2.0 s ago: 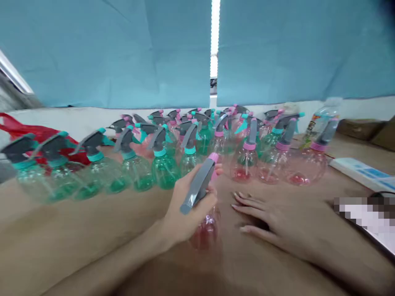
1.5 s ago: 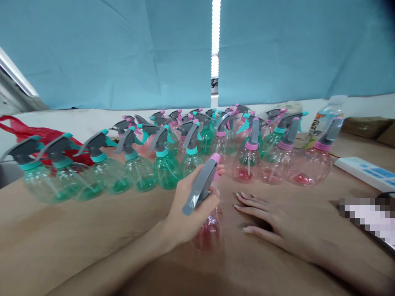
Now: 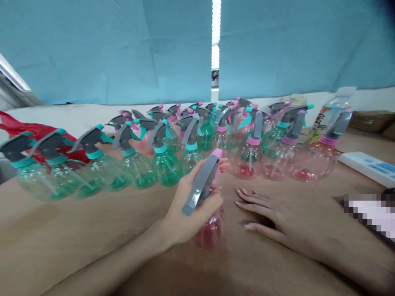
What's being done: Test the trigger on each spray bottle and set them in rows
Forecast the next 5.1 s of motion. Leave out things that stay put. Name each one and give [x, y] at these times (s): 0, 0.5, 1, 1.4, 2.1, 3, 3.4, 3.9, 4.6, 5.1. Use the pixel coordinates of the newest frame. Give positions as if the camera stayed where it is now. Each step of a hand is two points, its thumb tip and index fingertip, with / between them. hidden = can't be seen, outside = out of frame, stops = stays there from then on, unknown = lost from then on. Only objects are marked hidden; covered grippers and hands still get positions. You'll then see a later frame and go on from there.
left hand: [217, 196]/[229, 170] [221, 192]/[227, 167] [221, 190]/[228, 170] [218, 186]/[226, 171] [219, 190]/[227, 170] unknown

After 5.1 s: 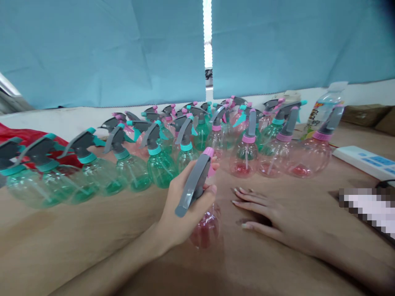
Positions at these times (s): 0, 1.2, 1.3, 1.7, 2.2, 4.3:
left hand: [214, 188]/[211, 183] [213, 191]/[218, 171] [214, 192]/[218, 165] [216, 194]/[218, 185] [217, 192]/[216, 189] unknown

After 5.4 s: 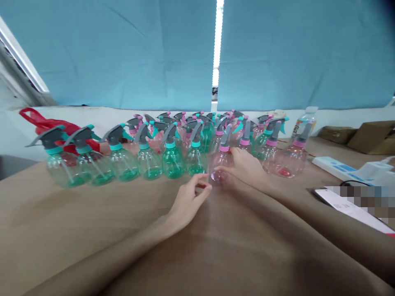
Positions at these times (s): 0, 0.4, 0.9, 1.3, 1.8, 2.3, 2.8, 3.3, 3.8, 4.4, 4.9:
pink spray bottle with grey trigger head: [222, 160] [220, 153] [219, 150] stops
pink spray bottle with grey trigger head: [244, 146] [244, 146] [244, 146] [246, 149] [247, 148] [253, 157] [245, 193] [218, 200] [224, 178] [224, 167] [224, 166]
left hand: [211, 186]/[209, 177] [211, 197]/[213, 196] [215, 191]/[218, 190] [226, 196]/[229, 185] [236, 192]/[237, 187] [235, 198]/[240, 193] [234, 183]/[224, 155] [224, 177]/[228, 162] [220, 171]/[226, 164] [222, 175]/[228, 167] [222, 177]/[230, 165]
right hand: [218, 165]/[227, 158] [216, 160]/[225, 151] [240, 157]/[243, 151] [240, 152]/[251, 141] [235, 150]/[246, 144] [240, 159]/[249, 154] [223, 205]/[228, 179] [215, 229]/[214, 194] [239, 217]/[232, 194] [243, 215]/[234, 195] [243, 215]/[234, 196]

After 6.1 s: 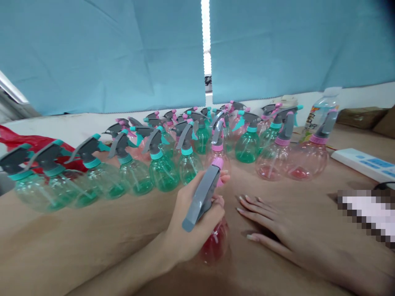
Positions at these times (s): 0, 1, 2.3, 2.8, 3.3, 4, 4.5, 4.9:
pink spray bottle with grey trigger head: [210, 224] [210, 224] [205, 229] [204, 217] [205, 213] [200, 207] stops
left hand: [220, 200]/[230, 179] [222, 198]/[230, 178] [216, 207]/[223, 198] [211, 196]/[215, 187] [209, 192]/[210, 190] [206, 189]/[204, 184] stops

